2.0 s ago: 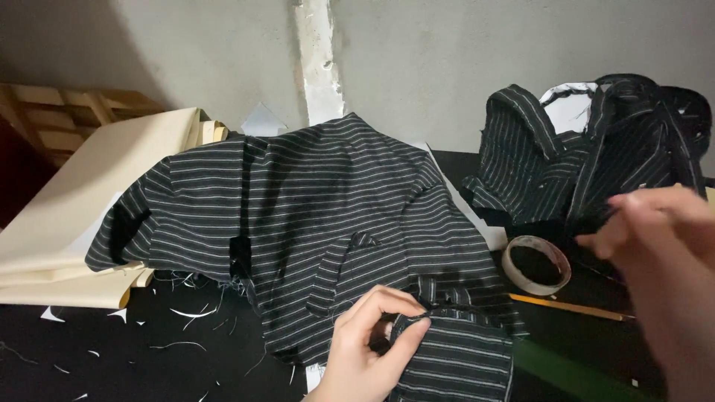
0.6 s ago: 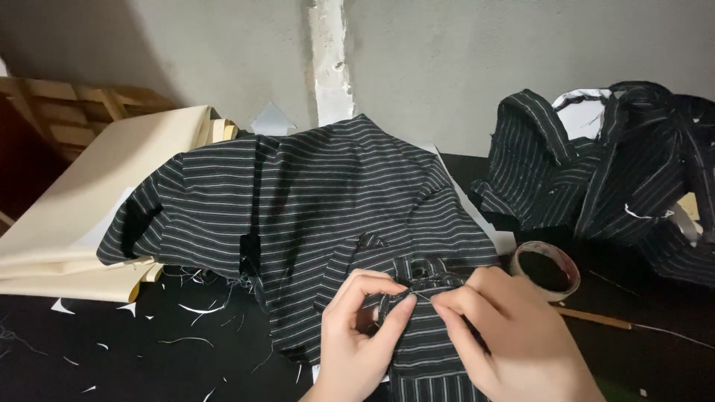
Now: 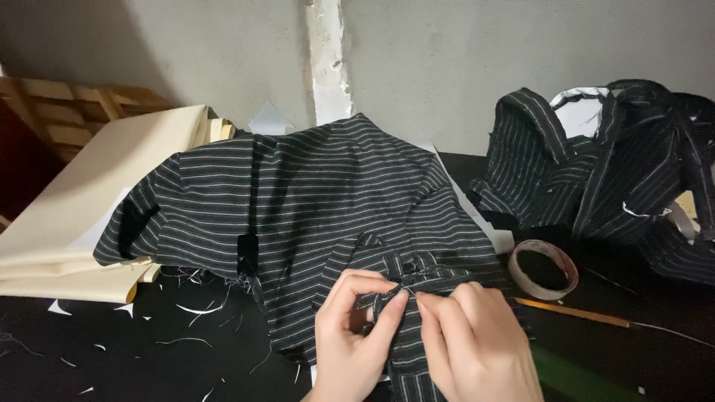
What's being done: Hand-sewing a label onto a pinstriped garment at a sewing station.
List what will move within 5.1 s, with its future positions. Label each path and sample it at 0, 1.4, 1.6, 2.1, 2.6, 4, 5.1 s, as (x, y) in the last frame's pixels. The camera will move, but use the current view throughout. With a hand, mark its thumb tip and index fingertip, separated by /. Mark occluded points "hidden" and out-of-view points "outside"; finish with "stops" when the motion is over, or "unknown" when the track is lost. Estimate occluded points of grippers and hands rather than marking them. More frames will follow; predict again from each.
sewing needle with thread: (412, 294) (548, 225) (634, 203) (536, 254) (446, 300) (417, 294) (535, 233)
left hand: (403, 295)/(397, 292) (444, 329)/(441, 322) (443, 327)/(439, 320) (437, 323)/(423, 296) (419, 303)/(412, 295) (410, 298)/(404, 296) (446, 333)/(443, 326)
right hand: (423, 304)/(422, 302) (560, 228)/(554, 241) (652, 203)/(637, 202) (614, 234)/(575, 220) (456, 311)/(463, 337) (428, 307)/(431, 312) (549, 236)/(530, 235)

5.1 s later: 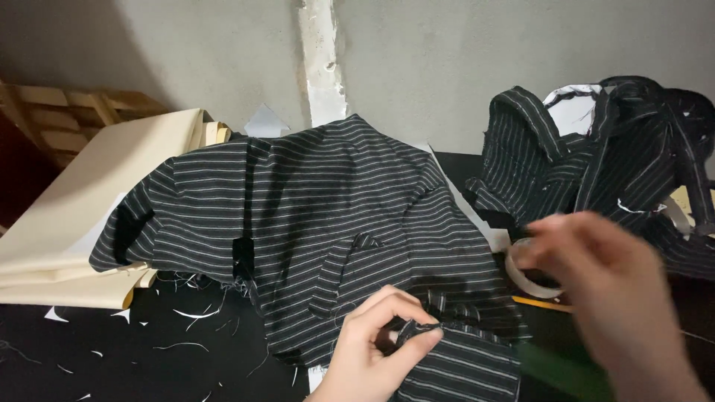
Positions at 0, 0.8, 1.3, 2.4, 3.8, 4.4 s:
sewing needle with thread: (527, 230) (491, 277) (468, 307) (432, 303) (412, 294) (410, 294)
left hand: (440, 331)/(436, 324) (431, 323)/(419, 300) (416, 307)/(402, 300) (413, 304)/(402, 300) (402, 297)/(390, 299) (405, 301)/(397, 298)
right hand: (540, 232)/(522, 232) (537, 289)/(505, 234) (477, 322)/(476, 320) (446, 318)/(437, 317) (421, 301)/(428, 300) (418, 300)/(423, 298)

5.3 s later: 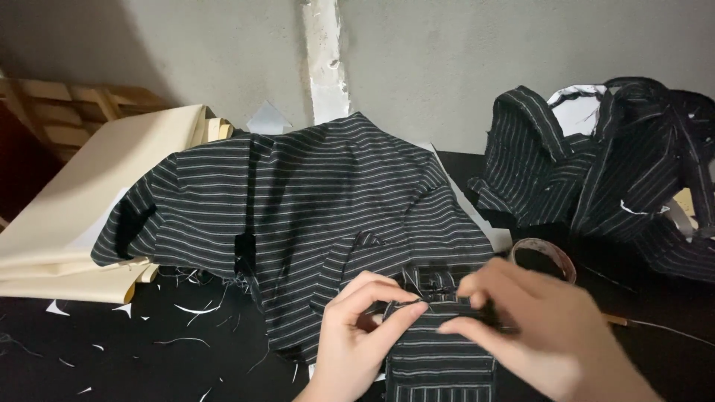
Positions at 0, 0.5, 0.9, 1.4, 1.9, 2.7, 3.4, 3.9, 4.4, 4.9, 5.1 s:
sewing needle with thread: (423, 300) (425, 299) (435, 308) (508, 261) (578, 216) (420, 292) (413, 289) (409, 289) (405, 286) (414, 298) (425, 305)
left hand: (422, 309)/(420, 305) (423, 306)/(420, 302) (436, 325)/(434, 316) (441, 327)/(440, 320) (431, 313)/(429, 309) (409, 296)/(396, 290) (400, 292)/(385, 287) (399, 292)/(385, 290) (399, 292)/(387, 290) (417, 305)/(407, 297) (438, 332)/(428, 320)

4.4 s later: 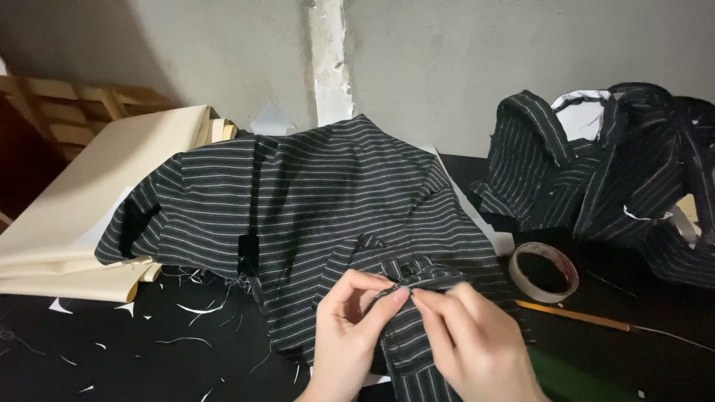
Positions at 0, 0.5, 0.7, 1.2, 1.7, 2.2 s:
sewing needle with thread: (410, 289) (419, 302) (430, 309) (436, 316) (505, 272) (600, 222)
left hand: (404, 296)/(392, 293) (422, 309)/(412, 300) (443, 337)/(433, 324) (448, 342)/(441, 330) (451, 343)/(443, 330) (448, 333)/(443, 323)
right hand: (420, 308)/(418, 295) (433, 313)/(443, 292) (441, 309)/(435, 304) (445, 326)/(435, 321) (511, 271)/(504, 293) (607, 223)/(593, 232)

